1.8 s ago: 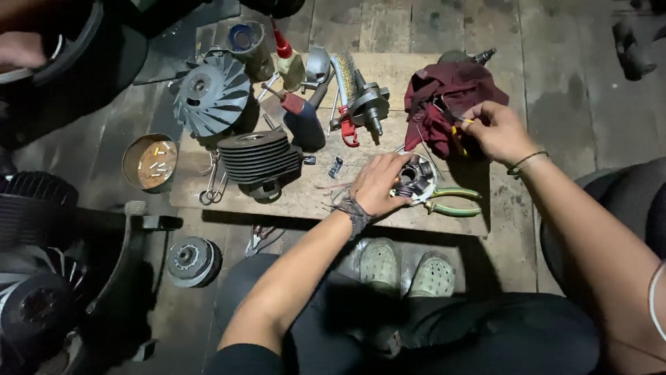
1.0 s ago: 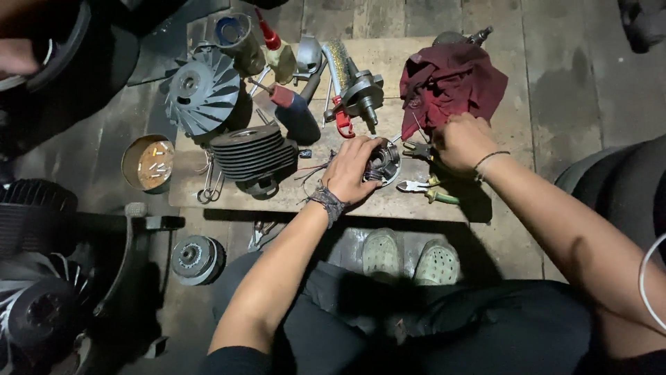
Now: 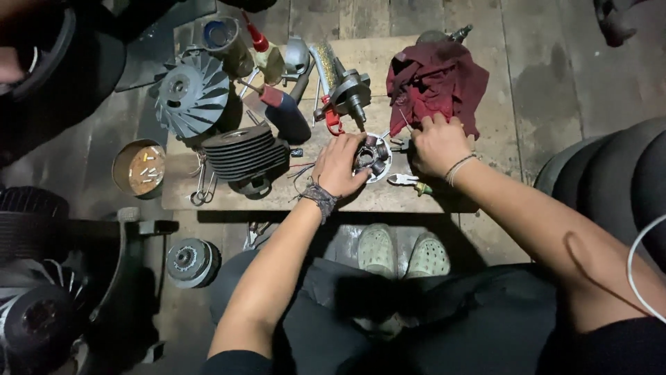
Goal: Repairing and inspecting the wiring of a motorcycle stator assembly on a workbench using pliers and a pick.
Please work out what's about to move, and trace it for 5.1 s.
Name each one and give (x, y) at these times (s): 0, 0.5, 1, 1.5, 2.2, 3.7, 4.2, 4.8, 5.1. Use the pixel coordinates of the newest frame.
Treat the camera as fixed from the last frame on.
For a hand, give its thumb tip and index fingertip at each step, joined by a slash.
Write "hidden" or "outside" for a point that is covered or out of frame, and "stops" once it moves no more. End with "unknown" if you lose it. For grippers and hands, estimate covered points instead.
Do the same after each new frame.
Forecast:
yellow-handled pliers: (409, 147) (406, 147) (394, 148) (402, 141) stops
right hand: (420, 151)/(420, 139) (417, 149)/(419, 139) (401, 160)/(400, 138) (409, 153)/(411, 135) stops

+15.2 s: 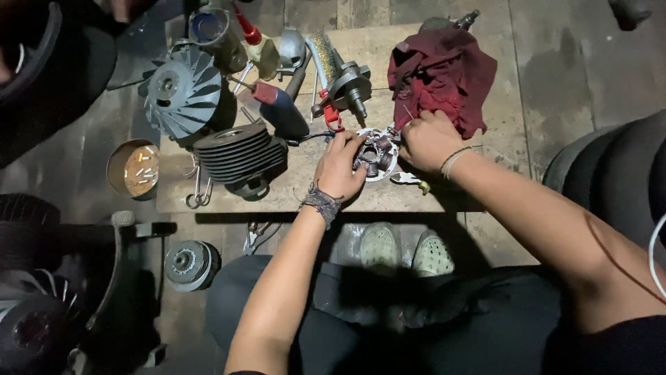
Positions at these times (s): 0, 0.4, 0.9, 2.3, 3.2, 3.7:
right hand: (402, 149)/(410, 137) (401, 150)/(411, 136) (404, 151)/(413, 136) (407, 150)/(416, 137) (401, 154)/(418, 142) (412, 147)/(423, 132)

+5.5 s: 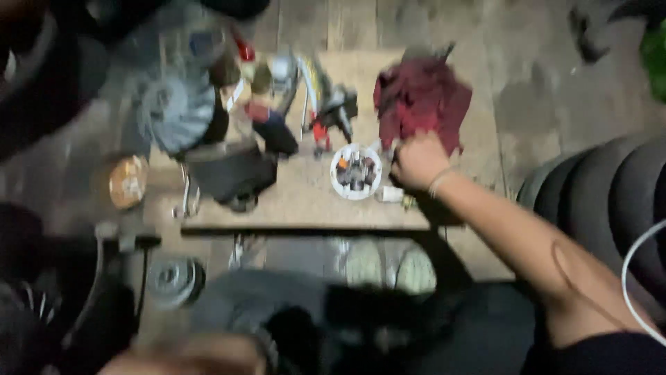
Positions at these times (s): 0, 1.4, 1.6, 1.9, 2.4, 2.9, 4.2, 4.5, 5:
yellow-handled pliers: (393, 155) (388, 154) (386, 157) (385, 156) (383, 154) (379, 152) (389, 154) (389, 155) (385, 158)
left hand: (263, 340)/(240, 323) (368, 192)/(351, 153) (367, 191)/(351, 152) (367, 191)/(349, 154) (367, 190)/(350, 153) (366, 191)/(352, 152) (363, 192)/(354, 153) (360, 195)/(356, 154) (367, 192)/(348, 156)
right hand: (392, 169)/(404, 157) (391, 167)/(401, 154) (387, 167)/(397, 155) (386, 169)/(397, 154) (387, 167)/(396, 153) (383, 165)/(390, 151) (395, 165)/(402, 153) stops

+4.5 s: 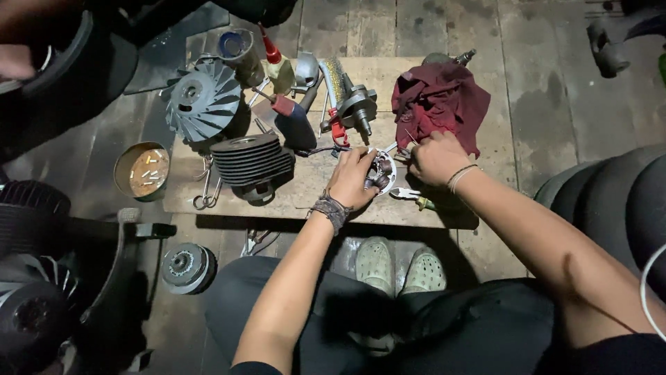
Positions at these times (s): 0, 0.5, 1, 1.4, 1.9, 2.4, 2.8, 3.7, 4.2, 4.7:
yellow-handled pliers: (406, 156) (401, 159) (404, 159) (407, 156) (403, 159) (413, 151) (416, 150) (417, 151) (460, 148) (460, 148)
thin metal pick: (410, 136) (410, 136) (410, 136) (410, 136) (410, 136) (410, 136) (410, 136) (410, 136) (402, 124) (394, 111)
left hand: (376, 193)/(374, 153) (383, 190)/(367, 154) (383, 190)/(370, 155) (382, 191)/(373, 156) (381, 192)/(378, 155) (379, 188)/(377, 148) (337, 143)/(333, 130) (352, 149)/(343, 133) (384, 192)/(373, 142) (378, 190)/(361, 145)
right hand: (411, 170)/(419, 157) (408, 172)/(417, 160) (411, 171)/(417, 156) (414, 168)/(420, 154) (411, 173)/(417, 156) (423, 159)/(425, 151) (424, 154)/(431, 139) (435, 128)/(432, 126) (399, 146)/(394, 139) (399, 123)/(402, 116)

